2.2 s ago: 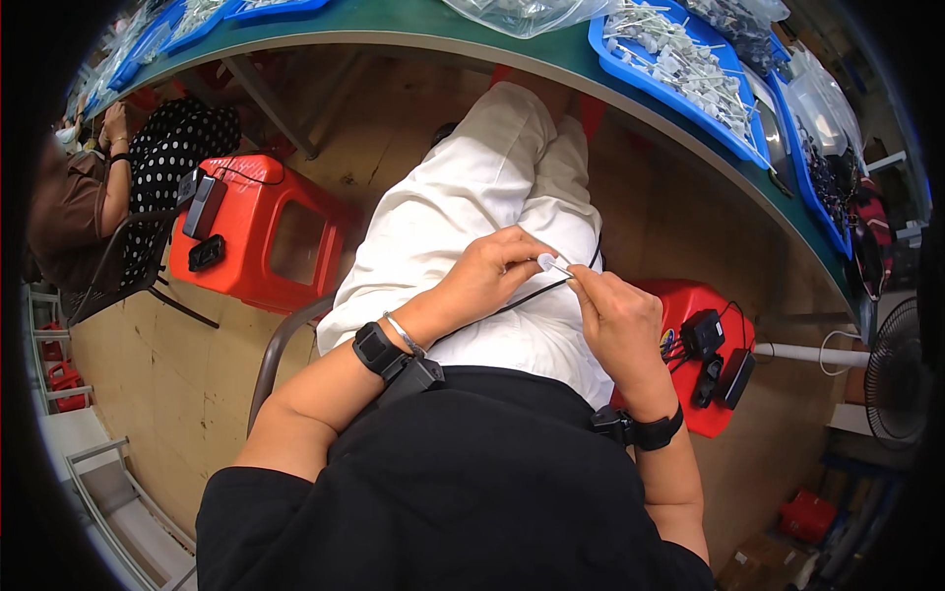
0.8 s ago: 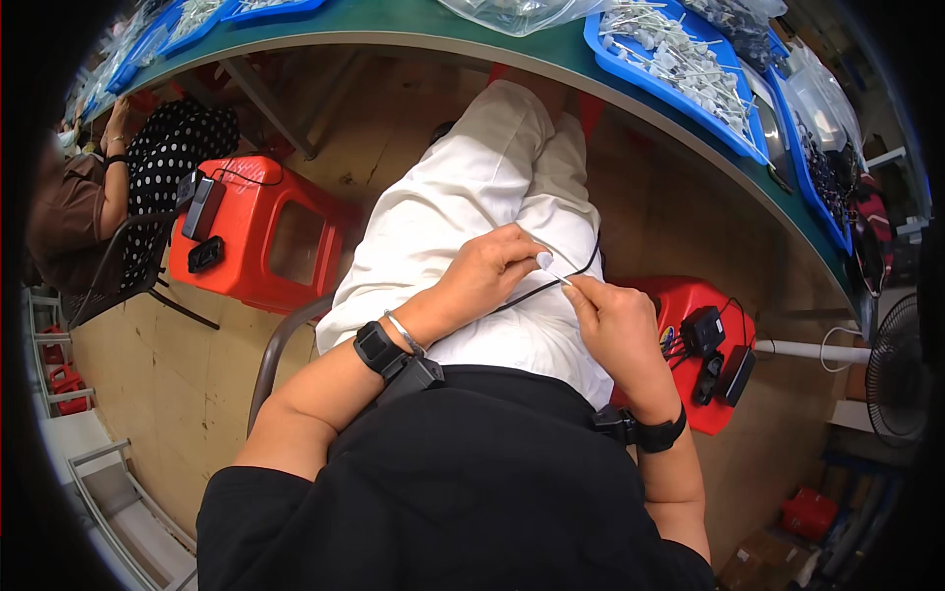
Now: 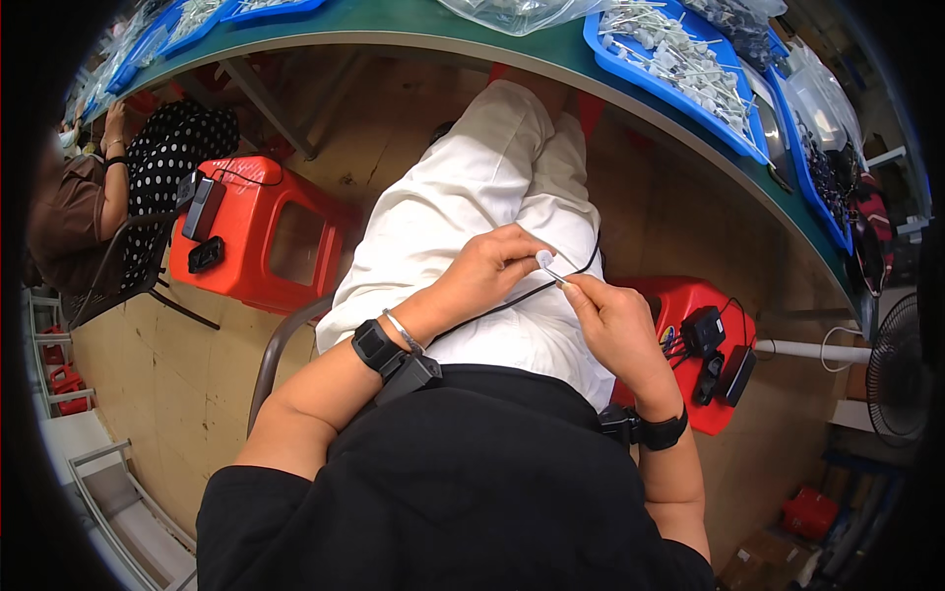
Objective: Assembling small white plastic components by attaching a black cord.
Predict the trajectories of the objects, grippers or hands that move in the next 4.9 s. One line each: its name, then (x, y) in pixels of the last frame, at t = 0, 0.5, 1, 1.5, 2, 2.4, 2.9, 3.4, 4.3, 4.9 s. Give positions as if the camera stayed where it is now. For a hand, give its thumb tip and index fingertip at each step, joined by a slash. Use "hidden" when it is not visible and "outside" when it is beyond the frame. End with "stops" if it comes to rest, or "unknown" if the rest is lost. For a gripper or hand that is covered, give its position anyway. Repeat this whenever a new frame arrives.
right hand: (571, 288)/(570, 285) (573, 285)/(574, 277) (574, 286)/(576, 276) (573, 287)/(576, 276) (570, 289)/(574, 282) (569, 291)/(568, 287) (571, 286)/(564, 284) (567, 284)/(553, 296) (564, 276)/(545, 300) (563, 279)/(546, 300)

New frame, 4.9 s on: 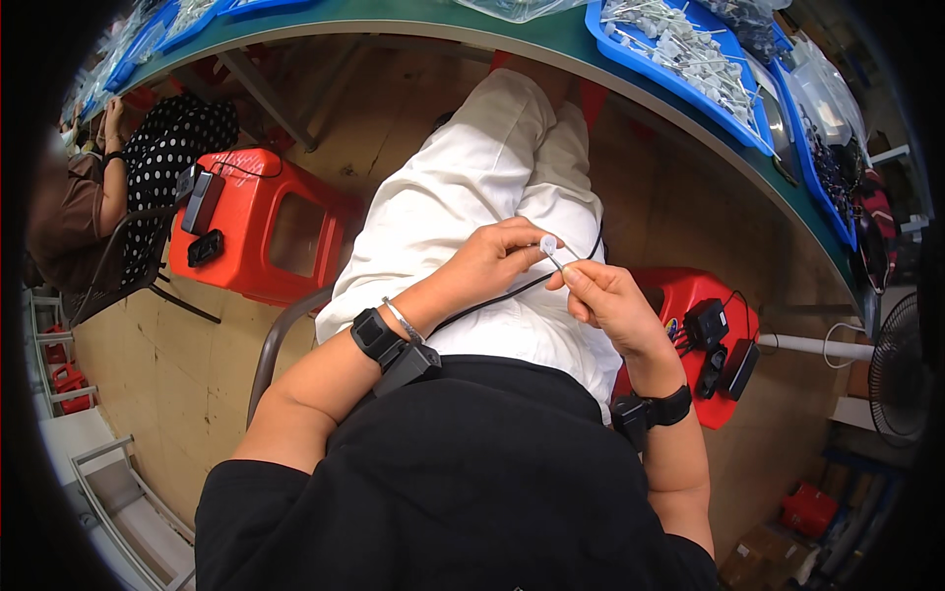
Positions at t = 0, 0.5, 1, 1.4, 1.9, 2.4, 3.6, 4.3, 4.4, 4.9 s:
right hand: (565, 269)/(548, 290) (569, 269)/(549, 287) (568, 269)/(569, 262) (572, 269)/(572, 257) (567, 268)/(575, 254) (567, 273)/(574, 246) (564, 274)/(572, 262) (569, 273)/(570, 281) (569, 272)/(568, 281) (568, 272)/(555, 295)

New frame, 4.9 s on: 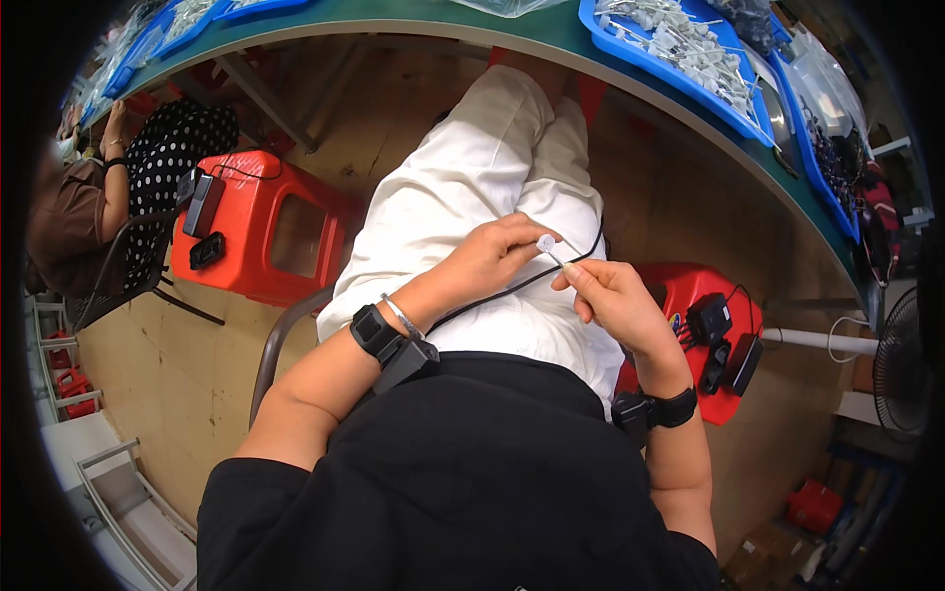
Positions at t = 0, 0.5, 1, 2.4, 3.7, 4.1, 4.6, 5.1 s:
right hand: (568, 268)/(556, 291) (570, 272)/(559, 289) (570, 273)/(564, 281) (569, 264)/(580, 263) (567, 266)/(578, 258) stops

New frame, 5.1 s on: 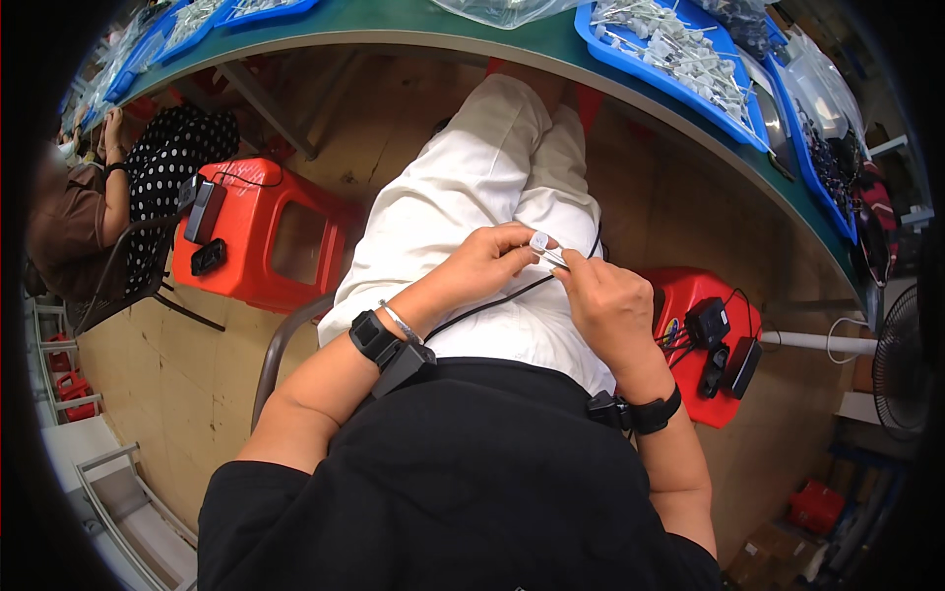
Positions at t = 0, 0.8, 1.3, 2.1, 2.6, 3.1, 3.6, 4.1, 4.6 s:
white plastic component with stem: (539, 241) (536, 242) (539, 246) (538, 239) (596, 48) outside hidden hidden hidden
metal tweezers: (557, 260) (555, 260) (552, 258) (592, 235) (609, 230) (633, 223) (772, 229) (791, 239) (827, 175)
left hand: (537, 255)/(553, 247) (536, 255)/(551, 249) (538, 253)/(553, 247) (542, 244)/(551, 239) (594, 64)/(608, 53) outside outside (308, 46)/(313, 49) (590, 62)/(592, 60)
right hand: (562, 273)/(572, 258) (564, 273)/(573, 255) (559, 275)/(569, 255) (591, 249)/(594, 231) (609, 248)/(601, 237) (631, 238)/(616, 231) (771, 242)/(745, 227) (790, 251)/(763, 234) (834, 189)/(797, 172)

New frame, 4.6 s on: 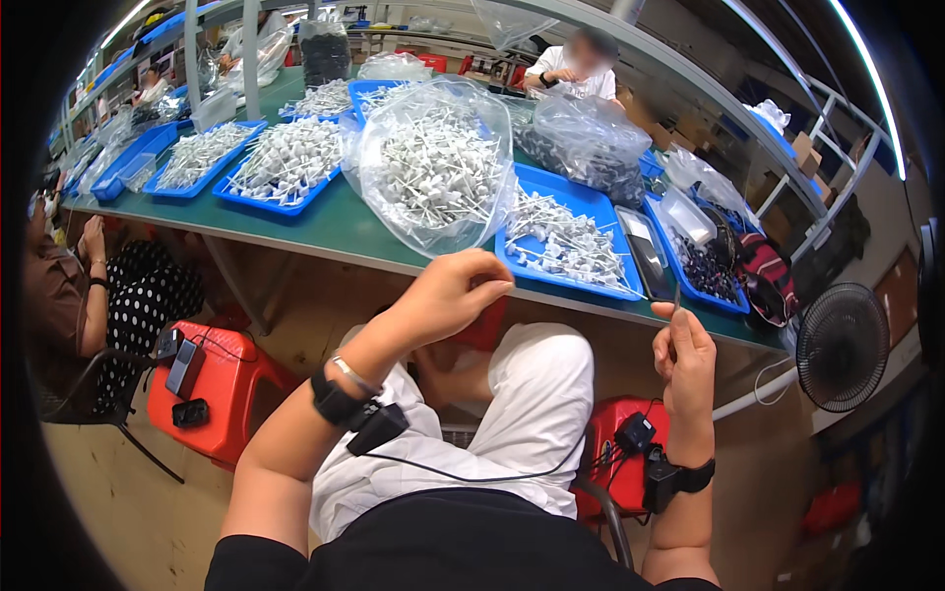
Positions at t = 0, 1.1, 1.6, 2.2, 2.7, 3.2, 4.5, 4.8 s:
metal tweezers: (676, 301) hidden hidden (652, 349) (554, 366) (533, 376) (511, 397) (511, 398)
white plastic component with stem: hidden hidden (589, 265) (461, 290) (471, 361) (505, 365) (499, 387) (499, 388)
left hand: (507, 286)/(507, 282) (572, 235)/(556, 224) (579, 277)/(575, 267) (461, 305)/(466, 296) (472, 369)/(481, 371) (504, 368)/(508, 367) (493, 389)/(499, 382) (492, 389)/(498, 382)
right hand: (681, 309)/(655, 309) (586, 267)/(588, 259) (609, 279)/(612, 278) (635, 360)/(627, 356) (566, 366)/(556, 358) (530, 384)/(527, 380) (513, 404)/(519, 393) (512, 403)/(517, 400)

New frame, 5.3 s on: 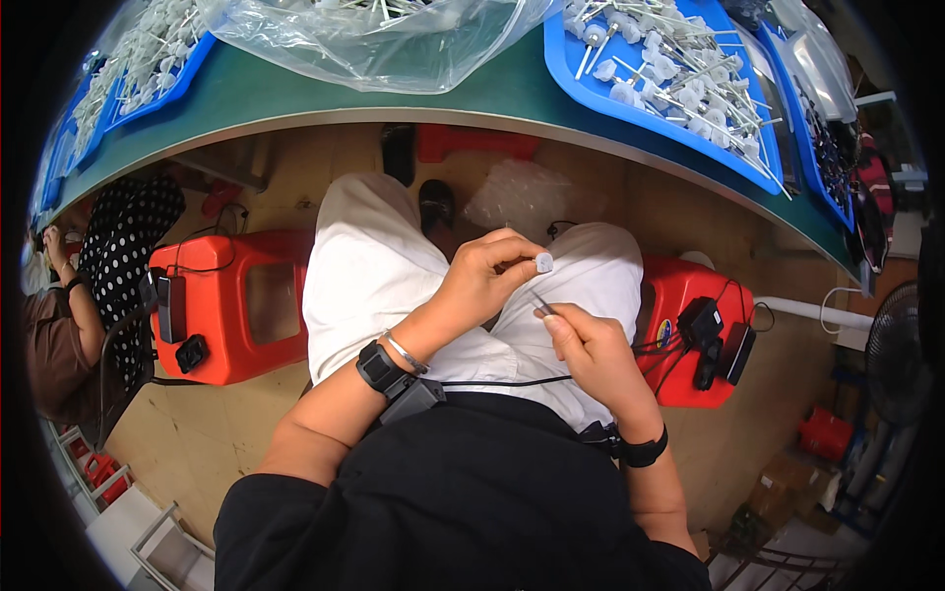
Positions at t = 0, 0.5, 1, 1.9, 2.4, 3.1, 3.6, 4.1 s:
metal tweezers: (545, 304) (557, 295) (558, 302) (556, 300) (555, 296) stops
left hand: (536, 267)/(542, 256) (539, 276)/(549, 265) (541, 283)/(549, 273) (542, 284)/(549, 276) (538, 282)/(544, 274) (537, 281)/(542, 274) (543, 280)/(544, 276) (538, 275)/(539, 269)
right hand: (549, 320)/(545, 315) (565, 308)/(548, 306) (565, 303)/(540, 320) (565, 297)/(538, 316) (561, 299)/(537, 312) (558, 301)/(539, 307) (557, 298)/(561, 284) (555, 303)/(564, 287)

